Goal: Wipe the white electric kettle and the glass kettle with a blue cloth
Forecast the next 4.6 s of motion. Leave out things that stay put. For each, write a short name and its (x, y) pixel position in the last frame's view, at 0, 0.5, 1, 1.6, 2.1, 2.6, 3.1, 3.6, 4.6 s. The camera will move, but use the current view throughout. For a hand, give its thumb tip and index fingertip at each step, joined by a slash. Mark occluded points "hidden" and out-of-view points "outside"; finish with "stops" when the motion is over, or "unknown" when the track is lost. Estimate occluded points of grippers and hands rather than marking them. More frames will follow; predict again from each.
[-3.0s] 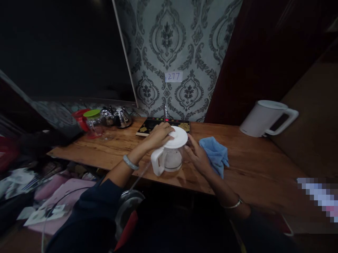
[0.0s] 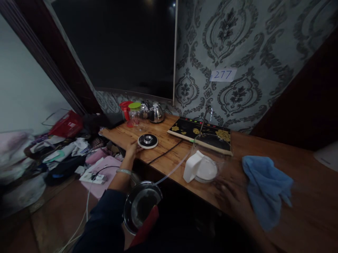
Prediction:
glass kettle with white handle: (206, 162) (206, 162) (206, 162) (208, 156) (214, 159) (211, 157) (210, 153) (208, 150) (205, 151)
left hand: (140, 142)/(138, 139) (138, 143)/(138, 140) (175, 148)/(174, 152) (197, 162)/(197, 171) (219, 185)/(221, 182) (194, 169)/(194, 157) (194, 174)/(195, 158) (194, 174)/(195, 159) (184, 150)/(187, 145)

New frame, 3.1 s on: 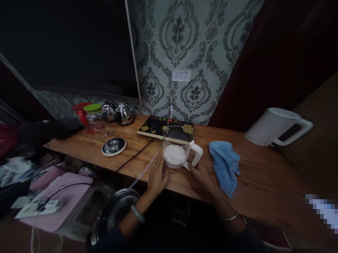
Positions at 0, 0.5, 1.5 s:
left hand: (165, 172)/(164, 157) (165, 173)/(164, 158) (152, 151)/(156, 146)

